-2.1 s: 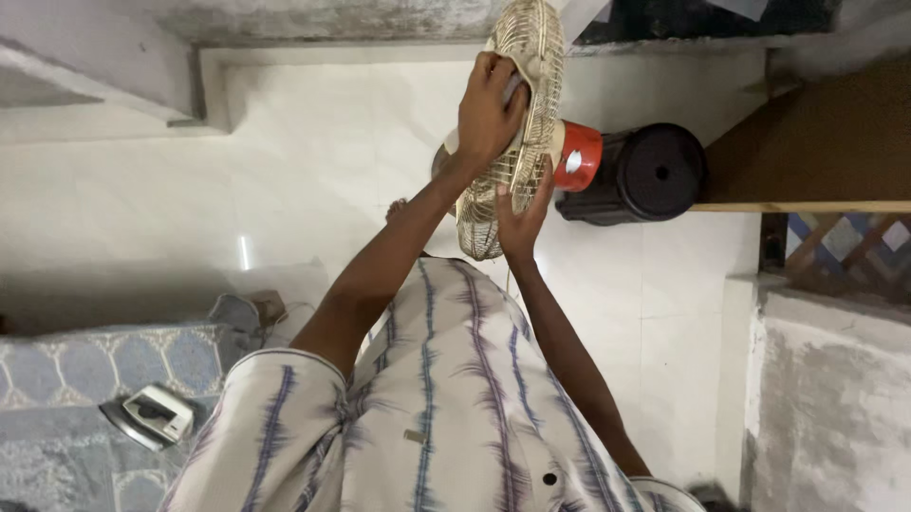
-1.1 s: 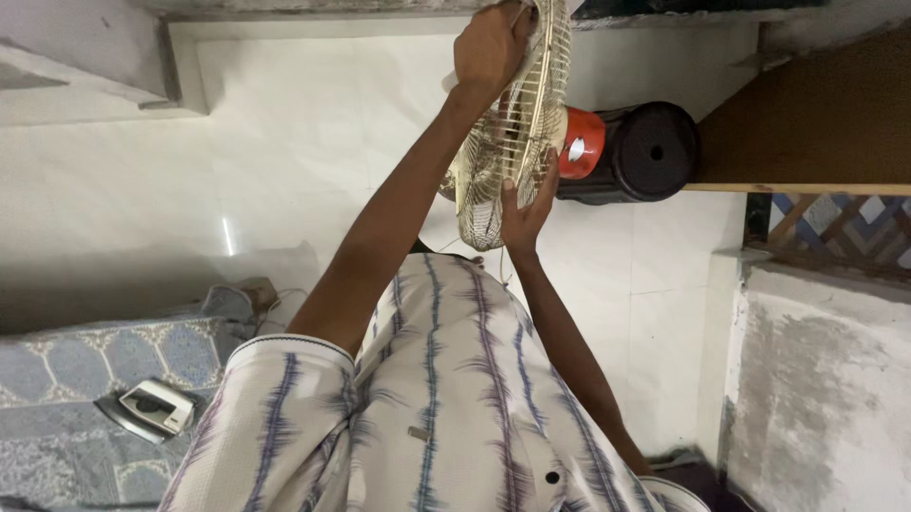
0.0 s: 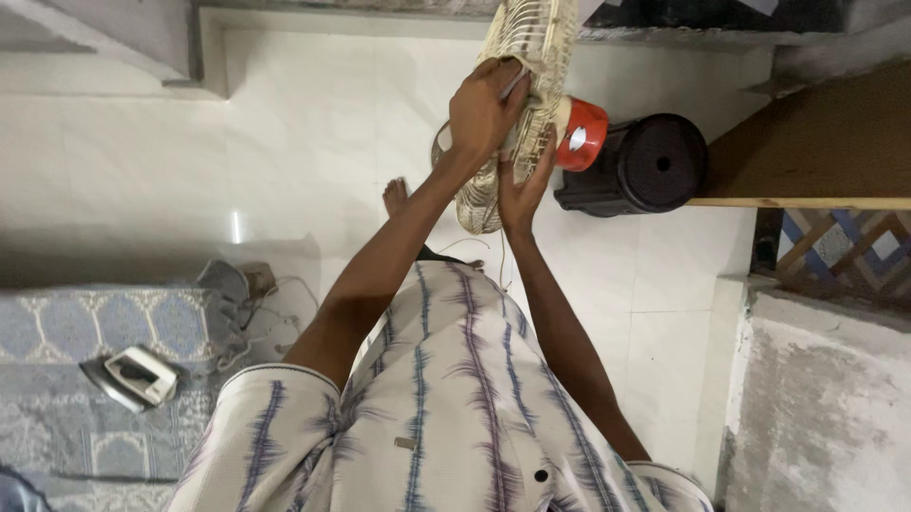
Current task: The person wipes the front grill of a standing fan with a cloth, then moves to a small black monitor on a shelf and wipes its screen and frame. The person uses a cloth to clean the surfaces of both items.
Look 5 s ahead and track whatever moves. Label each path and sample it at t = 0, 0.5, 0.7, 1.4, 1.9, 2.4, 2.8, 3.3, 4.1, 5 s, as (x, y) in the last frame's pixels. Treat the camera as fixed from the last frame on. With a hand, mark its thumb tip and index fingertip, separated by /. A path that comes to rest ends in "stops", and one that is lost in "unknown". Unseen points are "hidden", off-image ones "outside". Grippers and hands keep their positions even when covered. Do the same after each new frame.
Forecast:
pale yellow-grey cloth: (518, 77) outside outside (529, 25) (523, 88) (517, 39) outside outside (499, 6) (515, 24)
left hand: (526, 77)/(522, 71) outside outside (526, 23)/(514, 32) (519, 91)/(520, 80) (521, 50)/(508, 39) (539, 0)/outside unknown

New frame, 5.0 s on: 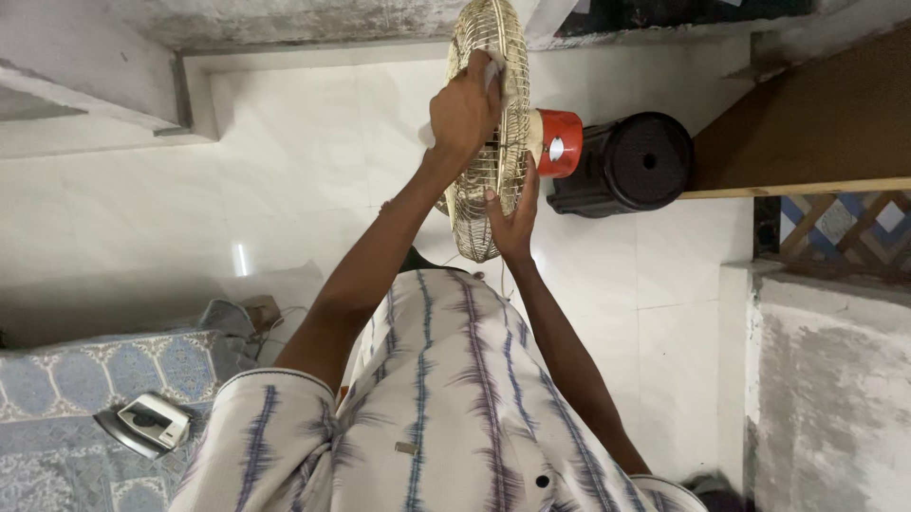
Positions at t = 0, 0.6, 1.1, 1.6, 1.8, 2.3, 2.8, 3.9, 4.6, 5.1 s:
pale yellow-grey cloth: (494, 67) outside (504, 13) (482, 86) (492, 124) (494, 116) (493, 89) (502, 32) (516, 151) (564, 200)
left hand: (494, 73)/(484, 68) (510, 8)/outside (501, 19)/(490, 8) (482, 91)/(469, 79) (491, 127)/(480, 121) (499, 126)/(484, 112) (502, 95)/(484, 87) (495, 32)/(484, 19) (519, 146)/(510, 128) (547, 202)/(544, 176)
right hand: (489, 189)/(529, 153) (500, 185)/(543, 148) (505, 183)/(544, 148) (496, 183)/(536, 149) (496, 185)/(537, 153) (494, 186)/(535, 153) (494, 195)/(533, 157) (509, 195)/(547, 161) (511, 204)/(539, 171) (574, 206)/(573, 186)

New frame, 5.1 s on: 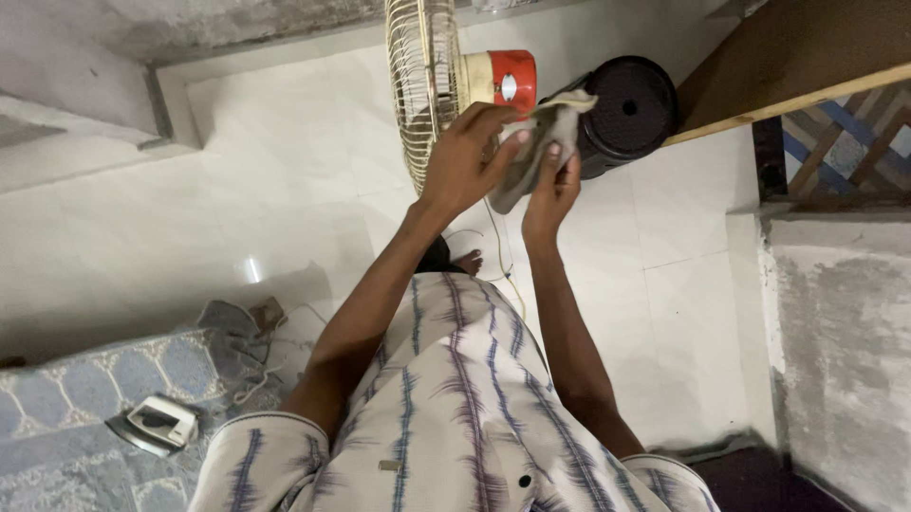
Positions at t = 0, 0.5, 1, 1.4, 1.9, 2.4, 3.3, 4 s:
pale yellow-grey cloth: (541, 142) (570, 140) (597, 121) (663, 42) outside outside outside (830, 60)
left hand: (520, 140)/(515, 117) (517, 160)/(514, 144) (503, 172)/(498, 153) (554, 73)/(551, 45) outside outside outside outside
right hand: (554, 151)/(551, 132) (594, 146)/(587, 127) (623, 128)/(613, 108) (699, 42)/(679, 34) outside outside outside (870, 50)/(861, 50)

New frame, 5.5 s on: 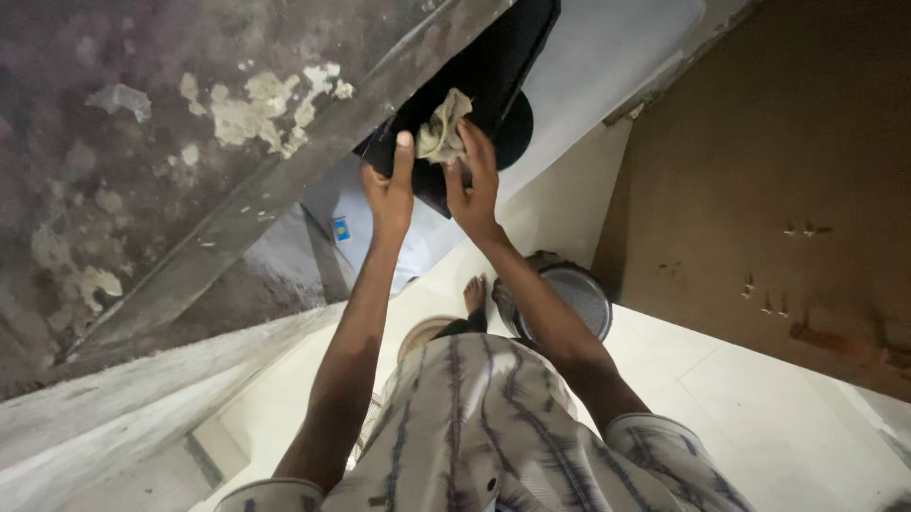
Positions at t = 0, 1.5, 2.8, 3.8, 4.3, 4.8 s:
pale yellow-grey cloth: (446, 128) (554, 54) (528, 3) outside outside outside
left hand: (405, 139)/(411, 132) (366, 210)/(349, 202) (410, 113)/(384, 116) (359, 49)/(345, 38) (364, 49)/(355, 37) (349, 55)/(348, 35)
right hand: (453, 160)/(462, 127) (570, 7)/(564, 18) outside outside unknown

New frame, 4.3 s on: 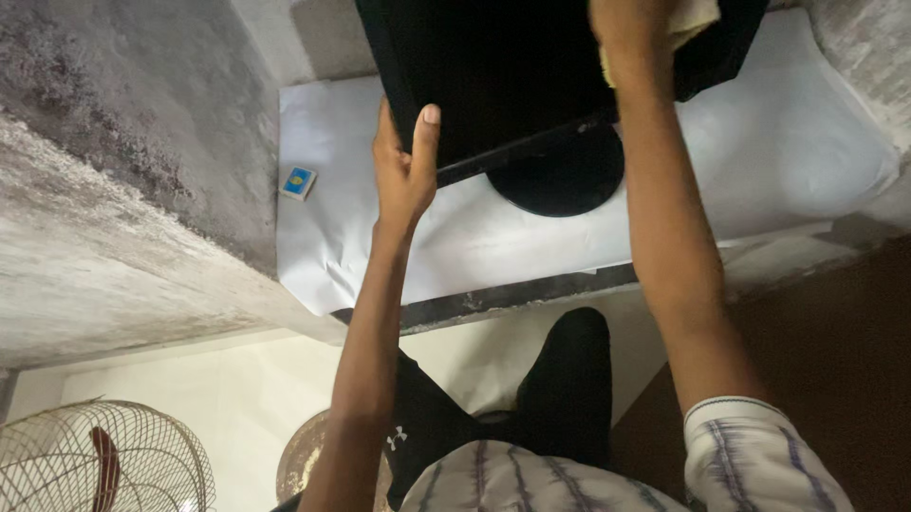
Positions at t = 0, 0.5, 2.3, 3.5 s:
pale yellow-grey cloth: (603, 62) (509, 43) (648, 113) (448, 129)
left hand: (429, 107)/(423, 78) (402, 101)/(413, 67) (396, 95)/(396, 60) (393, 79)/(404, 72)

